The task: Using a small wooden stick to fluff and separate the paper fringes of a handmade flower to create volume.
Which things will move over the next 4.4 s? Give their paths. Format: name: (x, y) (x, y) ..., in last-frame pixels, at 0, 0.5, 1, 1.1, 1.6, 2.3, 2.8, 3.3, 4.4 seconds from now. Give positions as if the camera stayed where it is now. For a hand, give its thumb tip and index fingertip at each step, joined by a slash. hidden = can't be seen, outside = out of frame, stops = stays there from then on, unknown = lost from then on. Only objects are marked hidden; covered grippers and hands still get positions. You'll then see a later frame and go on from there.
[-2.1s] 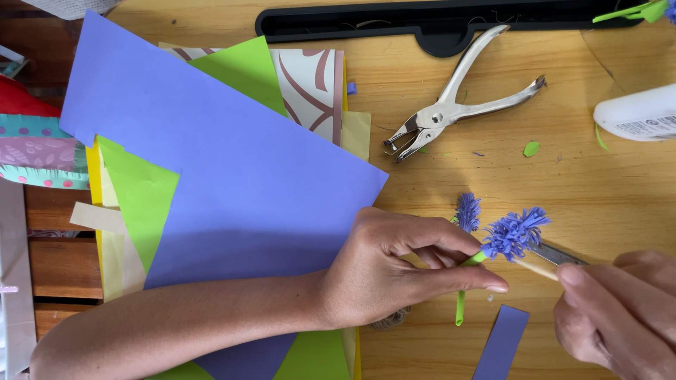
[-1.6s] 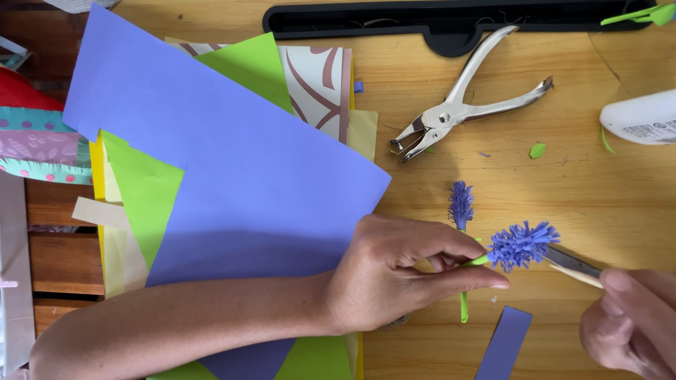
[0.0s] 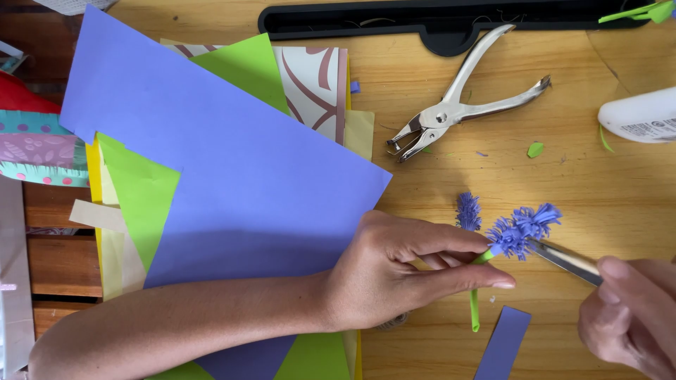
small wooden stick: (579, 263) (576, 257) (576, 255) (576, 255) (562, 257) (571, 256) (559, 255) (572, 254) (561, 254)
right hand: (598, 264)/(635, 292) (610, 279)/(599, 250) (608, 277)/(597, 244) (606, 277)/(596, 247) (584, 287)/(584, 256) (605, 277)/(589, 252) (582, 274)/(576, 268) (602, 271)/(590, 251) (592, 279)/(579, 263)

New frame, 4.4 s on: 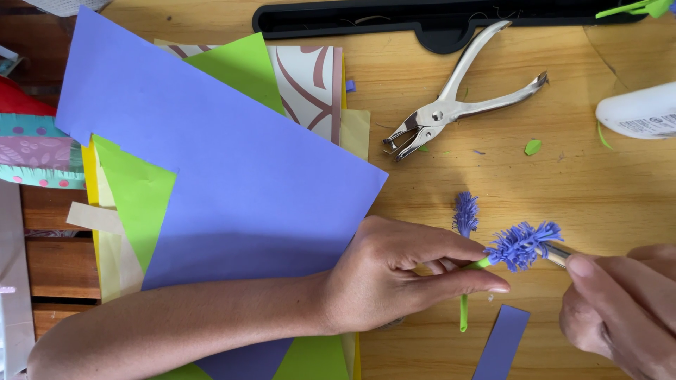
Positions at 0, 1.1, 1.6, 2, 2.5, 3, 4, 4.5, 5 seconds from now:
purple fringed paper flower: (515, 247) (508, 225) (508, 221) (507, 220) (510, 223) (511, 224) (509, 232) (520, 239) (521, 238)
purple paper flower with leaf: (466, 220) (479, 204) (486, 197) (488, 196) (486, 197) (484, 200) (486, 206) stops
small wooden stick: (560, 254) hidden (578, 243) (577, 242) (579, 250) (549, 256) (566, 246) (569, 243) (574, 246)
left hand: (496, 292)/(488, 268) (494, 270)/(497, 249) (491, 257)/(511, 251) (488, 259)/(515, 247) (487, 256)/(511, 246) (491, 260)/(509, 242) (492, 268)/(506, 255) stops

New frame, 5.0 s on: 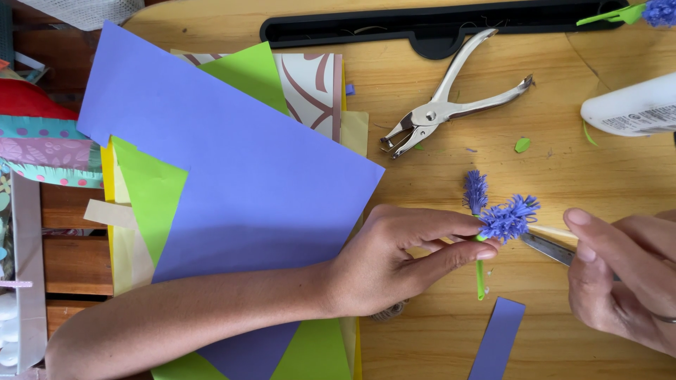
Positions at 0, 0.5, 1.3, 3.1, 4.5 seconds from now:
purple fringed paper flower: (505, 221) (505, 221) (504, 219) (509, 233) (504, 236)
purple paper flower with leaf: (475, 195) (474, 196) (472, 195) (469, 199) (460, 203)
small wooden stick: (560, 233) (562, 229) (542, 245) (570, 242) (562, 244)
left hand: (480, 253)/(495, 234) (481, 253)/(496, 231) (480, 251)/(495, 230) (482, 263)/(494, 239) (480, 274)/(477, 252)
right hand: (599, 244)/(574, 209) (602, 244)/(575, 203) (578, 259)/(558, 230) (607, 251)/(584, 217) (596, 260)/(574, 222)

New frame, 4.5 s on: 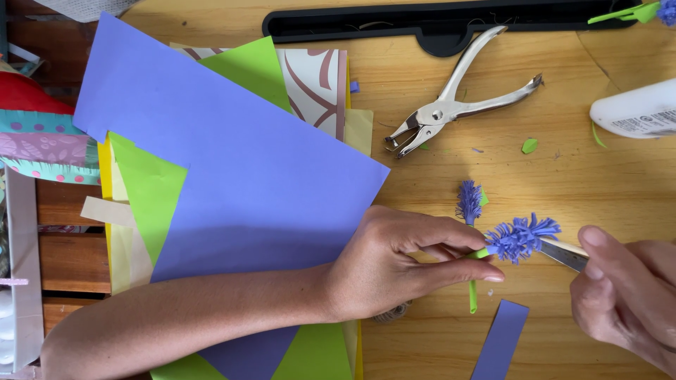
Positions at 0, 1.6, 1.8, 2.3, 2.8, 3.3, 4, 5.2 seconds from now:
purple fringed paper flower: (514, 241) (514, 222) (498, 197) (454, 207) (478, 194) (510, 199) (508, 229) (494, 242)
purple paper flower with leaf: (469, 206) (485, 199) (492, 208) (516, 236) (539, 220) (552, 225) (546, 218) (527, 220)
small wooden stick: (570, 248) (582, 229) (600, 224) outside (610, 188) (641, 191) (623, 202) (573, 216)
left hand: (489, 279)/(485, 256) (492, 256)/(509, 241) (485, 240)/(506, 233) (450, 233)/(484, 241) (472, 236)/(506, 223) (487, 239)/(507, 239) (494, 269)/(509, 254) (488, 263)/(509, 249)
right hand: (605, 264)/(584, 226) (620, 241)/(598, 202) (633, 238)/(620, 195) (599, 209)/(568, 176) (559, 226)/(541, 203) (582, 227)/(563, 208) (555, 233)/(554, 208) (484, 271)/(499, 251)

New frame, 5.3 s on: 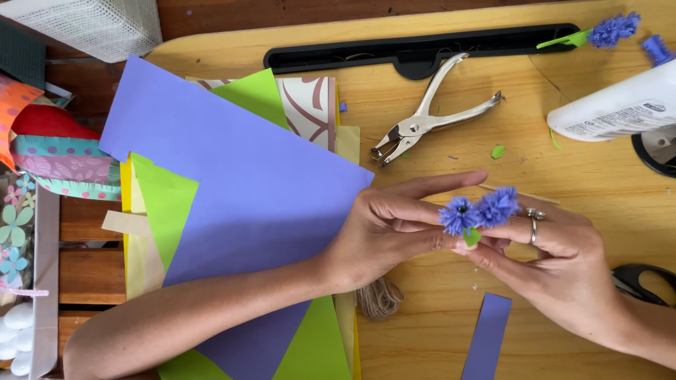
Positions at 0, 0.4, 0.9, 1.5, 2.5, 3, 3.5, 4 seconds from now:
purple fringed paper flower: (457, 217) (444, 186) (441, 192) (444, 189) (474, 194) (459, 211) (462, 215) (438, 170)
purple paper flower with leaf: (493, 210) (484, 183) (483, 183) (491, 192) (516, 194) (517, 205) (509, 212) (520, 164)
left hand: (455, 241)/(471, 223) (459, 227)/(461, 211) (461, 234)/(449, 226) (456, 227)/(449, 216) (455, 224)/(463, 206) (448, 223)/(461, 215) (450, 224)/(459, 220) (449, 215)/(454, 206)
right hand: (465, 251)/(464, 233) (469, 242)/(464, 224) (466, 243)/(464, 227) (465, 248)/(467, 233) (468, 239)/(460, 220) (477, 232)/(481, 212) (474, 227)/(477, 218) (475, 220)/(462, 213)

